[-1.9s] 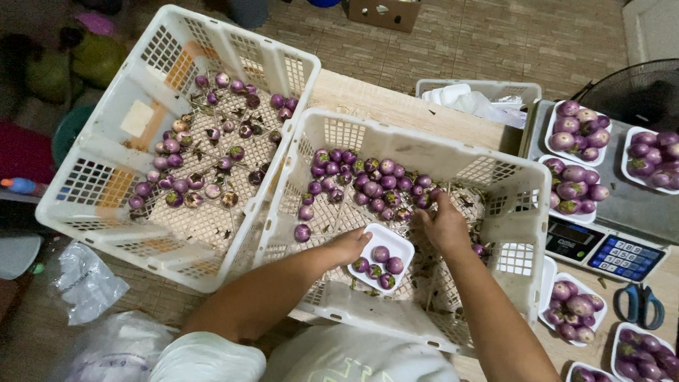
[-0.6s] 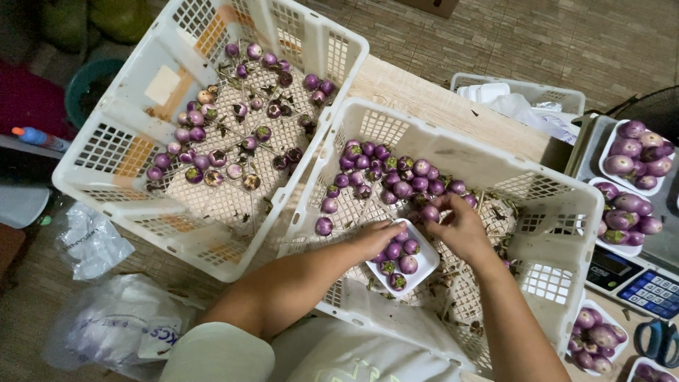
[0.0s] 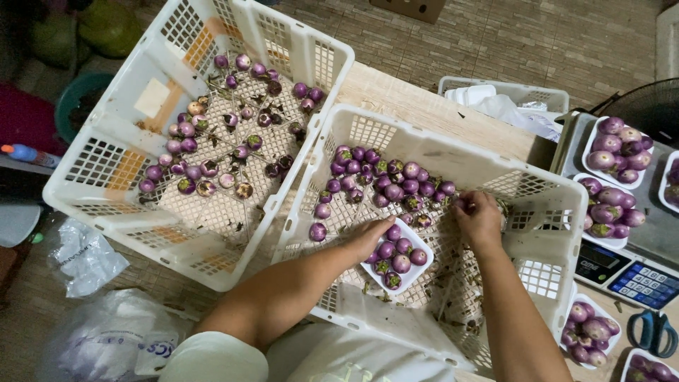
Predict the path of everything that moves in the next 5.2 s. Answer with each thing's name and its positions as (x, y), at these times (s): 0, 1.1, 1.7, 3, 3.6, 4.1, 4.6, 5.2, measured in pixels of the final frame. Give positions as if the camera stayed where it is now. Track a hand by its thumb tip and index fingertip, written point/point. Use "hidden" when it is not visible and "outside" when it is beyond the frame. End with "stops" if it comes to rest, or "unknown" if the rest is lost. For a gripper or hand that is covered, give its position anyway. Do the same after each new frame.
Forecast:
white foam tray: (397, 256) (400, 257) (405, 277) (491, 354) (491, 354) (491, 354) (491, 354) (433, 301)
black and white scissors: hidden hidden outside outside (512, 375) (572, 380) outside outside
small purple eggplant: hidden hidden hidden (471, 293) (482, 346) hidden hidden hidden
left hand: (393, 218)/(395, 237) (395, 209)/(396, 240) (407, 242)/(387, 242) (472, 315)/(476, 287) (491, 368)/(487, 346) (387, 261)/(400, 250) (372, 246)/(391, 241) (379, 250)/(401, 248)
right hand: (457, 208)/(464, 197) (424, 228)/(425, 221) (611, 368)/(625, 379) outside outside outside (518, 375)/(536, 379) (577, 381)/(593, 376)

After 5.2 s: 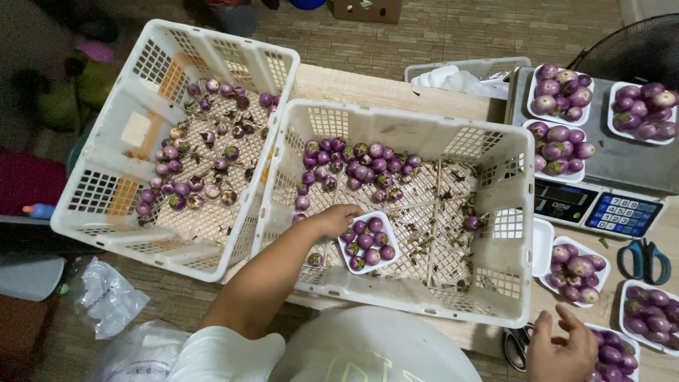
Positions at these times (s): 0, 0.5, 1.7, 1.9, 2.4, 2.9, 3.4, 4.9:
white foam tray: (368, 242) (447, 235) (647, 171) stops
black and white scissors: (517, 345) (517, 345) (517, 345) (517, 345) (517, 345) (517, 345) hidden (522, 328)
small purple eggplant: hidden hidden hidden hidden hidden hidden (394, 168) (471, 249)
left hand: (346, 225)/(367, 221) (405, 212)/(417, 201) (371, 250)/(360, 235) (378, 249)/(361, 236) (369, 257)/(360, 244) (367, 255)/(354, 247) (358, 246)/(349, 240) (478, 262)/(467, 236)
right hand: (548, 314)/(563, 305) (476, 258)/(487, 228) (669, 203)/(669, 205) outside (541, 301)/(524, 278) (463, 185)/(464, 170) (390, 182)/(396, 161) (529, 354)/(538, 330)

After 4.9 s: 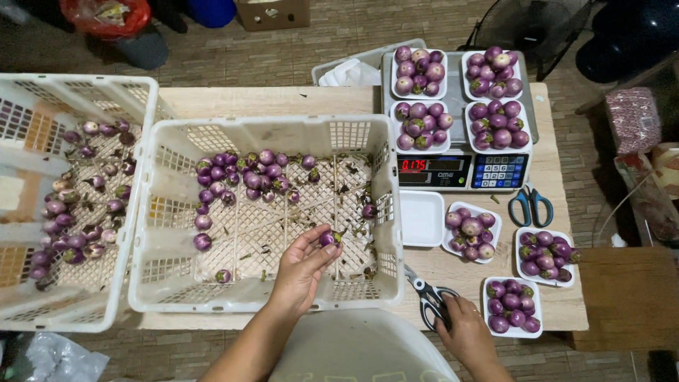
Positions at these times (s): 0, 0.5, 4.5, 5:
small purple eggplant: (329, 239) (343, 250) hidden hidden
left hand: (334, 250)/(327, 227) (348, 263)/(341, 240) (201, 197)/(195, 196) (288, 178)/(290, 163)
right hand: (439, 320)/(444, 295) (412, 322)/(434, 300) unknown

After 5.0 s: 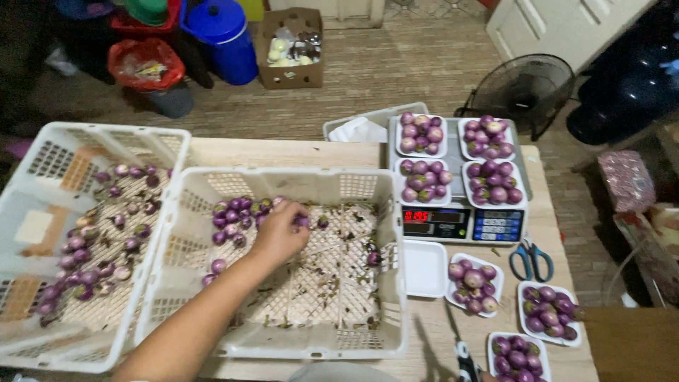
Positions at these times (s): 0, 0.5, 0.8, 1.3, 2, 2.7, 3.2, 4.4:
white foam tray: (423, 268) (423, 268) (423, 268) (426, 266) (465, 238) (51, 368) (130, 342) (122, 348)
black and white scissors: hidden (444, 350) (441, 328) (431, 343) hidden hidden hidden hidden
small purple eggplant: (302, 222) (508, 181) (492, 183) hidden hidden hidden hidden hidden
small purple eggplant: hidden hidden hidden hidden (148, 284) (112, 304) (82, 320) (72, 347)
small purple eggplant: hidden (212, 283) (212, 283) (212, 283) (212, 283) (210, 282) (166, 332) (154, 358)
small purple eggplant: hidden (203, 307) (203, 307) (203, 307) (203, 307) (203, 307) hidden (162, 313)
small purple eggplant: hidden (227, 320) (227, 320) (227, 320) (227, 320) (227, 320) hidden (190, 307)
left hand: (303, 230)/(306, 217) (497, 193)/(505, 185) (494, 193)/(497, 181) (313, 279)/(316, 272) (238, 331)/(245, 320) outside/(33, 372) (73, 354)/(106, 334) (98, 351)/(92, 337)

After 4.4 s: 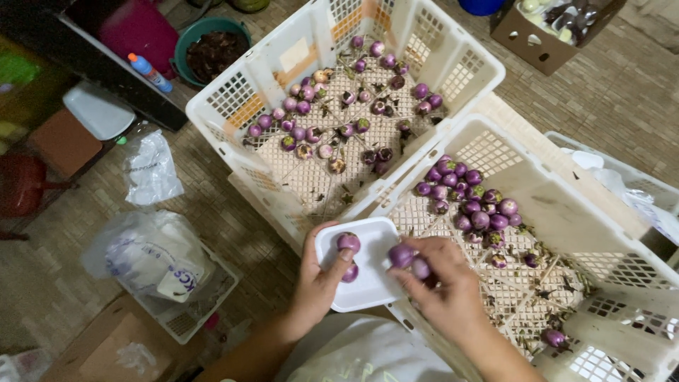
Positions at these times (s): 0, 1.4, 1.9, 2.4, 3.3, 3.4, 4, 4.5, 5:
white foam tray: (362, 264) (390, 267) (392, 280) (380, 276) (384, 291) (383, 288) (393, 297) (378, 276) (373, 268)
small purple eggplant: (348, 244) (380, 242) (383, 252) (370, 252) (368, 264) (365, 260) (379, 267) (357, 248) (349, 242)
small purple eggplant: (348, 272) (375, 273) (369, 286) (360, 284) (361, 295) (361, 294) hidden hidden hidden
small purple eggplant: (401, 256) (397, 273) (393, 278) (381, 274) (385, 289) (384, 287) hidden hidden hidden
small purple eggplant: (421, 267) (413, 294) (410, 302) (399, 297) (399, 319) (398, 316) hidden hidden hidden
small purple eggplant: hidden (458, 211) (445, 260) (415, 280) (412, 301) (411, 298) (423, 312) (407, 286) (402, 272)
small purple eggplant: hidden hidden (407, 204) (407, 204) (405, 203) (419, 199) (400, 281) (379, 260) (372, 249)
small purple eggplant: hidden hidden hidden hidden hidden hidden hidden (433, 251) (418, 227)
left hand: (349, 255)/(338, 229) (380, 251)/(371, 221) (376, 257)/(375, 235) (365, 259)/(359, 229) (371, 270)/(372, 248) (367, 266)/(369, 244) (375, 264)/(388, 261) (362, 261)/(363, 233) (357, 245)/(357, 229)
right hand: (396, 275)/(401, 246) (444, 219)/(452, 199) (437, 269)/(436, 249) (412, 296)/(426, 269) (399, 213)/(405, 197) (415, 211)/(418, 192) (412, 294)/(398, 256) (448, 271)/(454, 255) (413, 232)/(410, 220)

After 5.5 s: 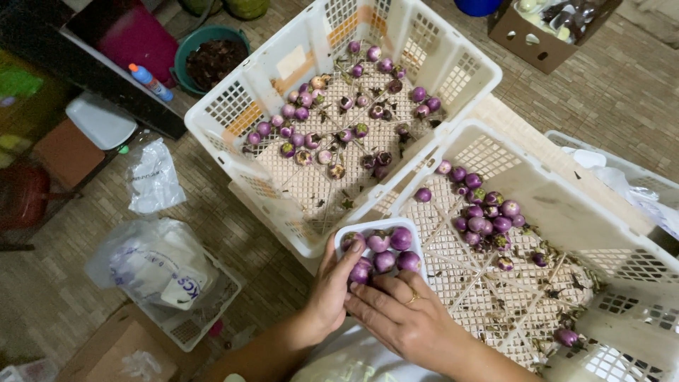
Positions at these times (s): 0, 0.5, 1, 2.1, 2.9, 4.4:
white foam tray: (380, 260) (378, 267) (374, 267) (381, 277) (392, 289) outside
small purple eggplant: (353, 243) (352, 241) (347, 242) (355, 249) (367, 260) hidden
small purple eggplant: (391, 260) (355, 300) (350, 301) (355, 311) (367, 323) hidden
small purple eggplant: (423, 195) (423, 195) (429, 184) (413, 277) (424, 313) hidden
left hand: (357, 242)/(359, 224) (357, 244)/(356, 226) (352, 244)/(353, 229) (357, 253)/(360, 234) (375, 265)/(376, 245) outside
right hand: (364, 316)/(347, 300) (451, 196)/(448, 185) (428, 199)/(431, 180) (464, 186)/(477, 163) (457, 271)/(442, 250) outside

